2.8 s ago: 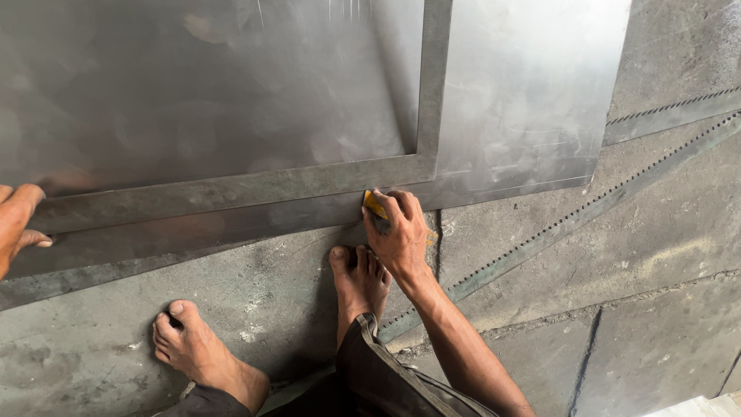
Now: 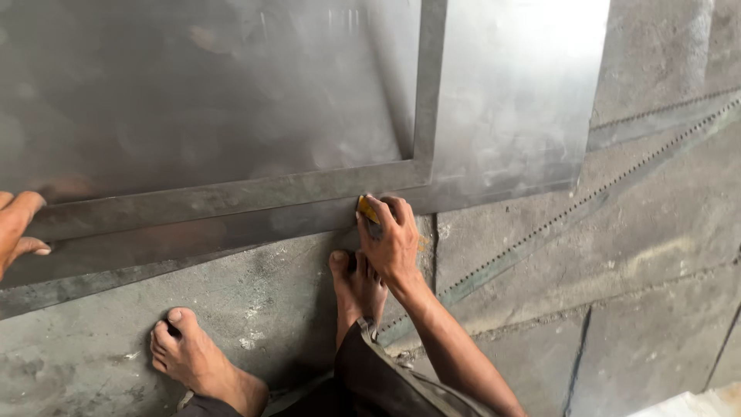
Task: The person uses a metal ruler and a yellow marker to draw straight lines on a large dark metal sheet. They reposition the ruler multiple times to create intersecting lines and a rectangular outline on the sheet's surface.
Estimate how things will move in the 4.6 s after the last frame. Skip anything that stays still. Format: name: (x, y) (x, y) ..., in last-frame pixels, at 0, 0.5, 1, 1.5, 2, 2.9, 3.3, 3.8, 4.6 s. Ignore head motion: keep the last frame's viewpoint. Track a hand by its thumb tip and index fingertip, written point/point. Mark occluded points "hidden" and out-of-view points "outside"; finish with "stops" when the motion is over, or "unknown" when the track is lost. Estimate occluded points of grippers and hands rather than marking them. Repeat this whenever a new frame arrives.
L-shaped metal ruler: hidden (230, 196) (231, 193) (236, 192) (242, 190) (237, 195) (238, 205) (274, 238) (200, 204)
yellow marker: (369, 211) (366, 213) (378, 228) (377, 216) (366, 204) (359, 210) (355, 214) (267, 312) (337, 207)
right hand: (360, 216)/(368, 198) (358, 226)/(366, 214) (365, 230)/(372, 216) (364, 217)/(374, 200) (357, 208)/(366, 191) (352, 216)/(362, 198) (352, 218)/(361, 204) (258, 318)/(263, 296) (293, 211)/(309, 170)

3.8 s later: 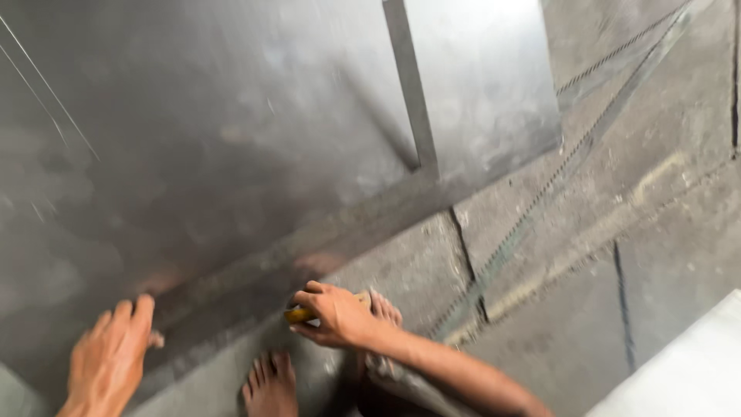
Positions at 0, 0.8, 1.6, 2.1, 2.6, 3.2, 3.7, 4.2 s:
L-shaped metal ruler: (289, 246) (214, 231) (203, 227) (211, 218) (219, 221) (216, 224) (216, 224) (219, 210)
yellow marker: (301, 314) (342, 202) (398, 184) (377, 205) (380, 207) (365, 196) (362, 195) hidden
left hand: (161, 323)/(144, 304) (18, 324)/(19, 305) (6, 319)/outside (47, 308)/(24, 286) (263, 311)/(232, 308) (264, 314)/(251, 300) (268, 301)/(243, 308) (271, 301)/(249, 295)
right hand: (294, 322)/(293, 301) (301, 216)/(307, 173) (394, 186)/(393, 166) (370, 207)/(376, 188) (369, 209)/(377, 192) (364, 201)/(367, 189) (356, 198)/(361, 180) (364, 237)/(363, 228)

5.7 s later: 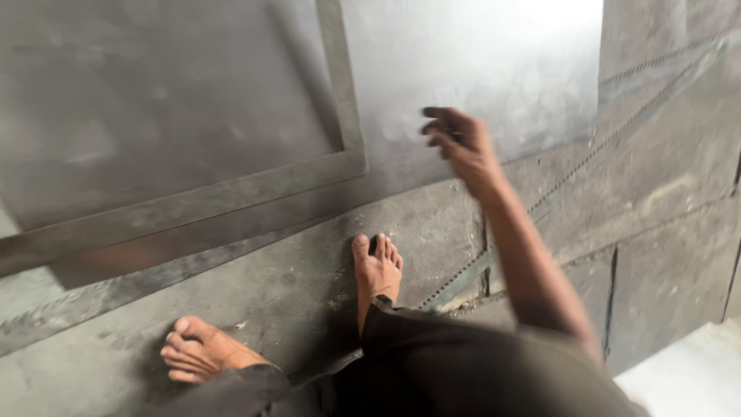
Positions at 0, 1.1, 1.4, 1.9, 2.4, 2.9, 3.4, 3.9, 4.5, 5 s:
L-shaped metal ruler: (174, 211) (174, 138) (169, 140) (173, 142) (169, 137) (188, 123) (179, 127) (186, 124) (177, 127) (187, 130)
yellow marker: hidden (262, 140) (225, 138) (203, 174) (248, 157) (243, 151) (233, 207) (242, 153) (228, 157) (229, 159)
left hand: (200, 288)/(188, 280) (43, 183)/(28, 159) (41, 183)/(28, 157) (30, 175)/(30, 154) (38, 175)/(22, 149) (51, 166)/(38, 141) (50, 165)/(34, 142) (52, 167)/(40, 142) (47, 168)/(32, 146) (48, 167)/(38, 143)
right hand: (431, 132)/(425, 112) (254, 131)/(249, 107) (221, 135)/(210, 111) (192, 178)/(196, 157) (237, 161)/(242, 143) (235, 157)/(238, 140) (234, 201)/(240, 193) (234, 158)/(237, 139) (220, 164)/(223, 144) (223, 162)/(231, 151)

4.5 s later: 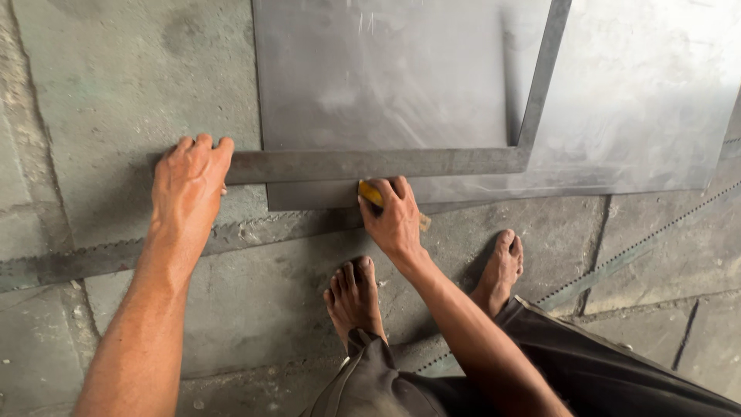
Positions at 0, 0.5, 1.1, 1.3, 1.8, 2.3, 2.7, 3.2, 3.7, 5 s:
L-shaped metal ruler: (347, 164) (353, 168) (360, 162) (366, 165) (395, 182) (627, 116) (652, 197) (683, 142) (683, 148) (680, 152)
yellow marker: (372, 193) (370, 195) (373, 191) (369, 190) (492, 245) (598, 291) (575, 341) (574, 307) (580, 290) (567, 294)
left hand: (219, 182)/(217, 161) (220, 180)/(221, 159) (223, 177)/(221, 157) (224, 177)/(223, 159) (266, 199)/(253, 159) (463, 244)/(460, 231) (509, 298)/(502, 287) (612, 238)/(621, 230) (620, 46)/(668, 14) (627, 52)/(677, 21)
right hand: (363, 199)/(370, 181) (364, 197)/(372, 187) (365, 199)/(375, 181) (362, 201)/(369, 188) (593, 296)/(595, 295) (563, 238)/(578, 234) (553, 297)/(560, 294) (572, 306)/(582, 297) (562, 286)/(592, 285) (558, 285)/(578, 286)

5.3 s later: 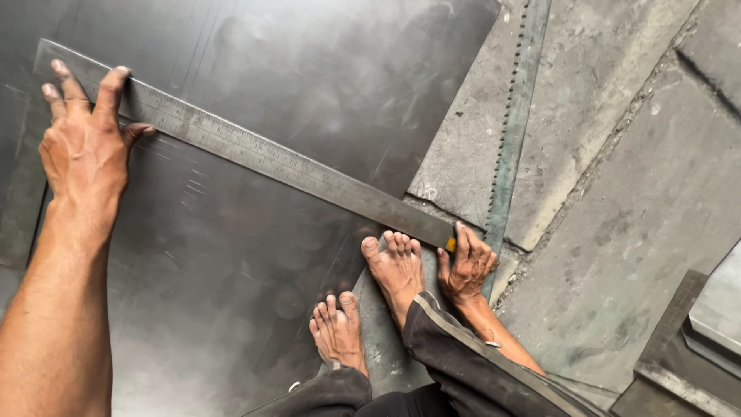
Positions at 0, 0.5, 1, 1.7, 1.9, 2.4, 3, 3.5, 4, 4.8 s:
L-shaped metal ruler: (257, 153) (247, 154) (238, 172) (227, 183) (227, 181) (231, 187) (227, 222) (230, 210) (235, 211) (229, 219)
yellow marker: (452, 244) (450, 244) (424, 180) (189, 134) (331, 189) (436, 248) (415, 277) stops
left hand: (153, 129)/(118, 73) (150, 134)/(112, 79) (154, 149)/(106, 90) (165, 163)/(81, 94) (164, 162)/(81, 95) (156, 157)/(114, 93) (128, 187)/(90, 130) (123, 182)/(90, 135) (121, 187)/(87, 144) (120, 192)/(86, 144)
right hand: (439, 248)/(460, 225) (440, 246)/(460, 223) (427, 199)/(420, 176) (226, 134)/(214, 138) (366, 195)/(344, 189) (447, 262)/(444, 235) (381, 287)/(384, 263) (410, 292)/(423, 266) (409, 289)/(421, 261) (407, 286)/(420, 259)

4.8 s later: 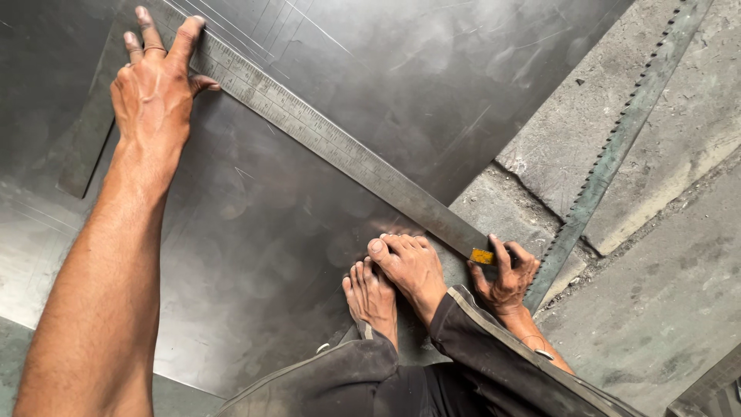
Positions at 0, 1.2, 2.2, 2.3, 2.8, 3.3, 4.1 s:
L-shaped metal ruler: (324, 138) (327, 140) (318, 142) (309, 137) (322, 155) (324, 146) (318, 142)
yellow marker: (483, 256) (480, 262) (515, 247) (460, 200) (285, 110) (490, 242) (482, 267)
left hand: (215, 82)/(194, 18) (226, 80)/(204, 11) (234, 102)/(208, 40) (233, 102)/(205, 43) (236, 108)/(210, 51) (240, 103)/(209, 44) (219, 91)/(193, 27)
right hand: (468, 261)/(494, 237) (469, 266)/(492, 242) (508, 246)/(525, 219) (473, 226)/(460, 194) (324, 122)/(290, 105) (526, 264)/(502, 238) (472, 267)/(496, 245)

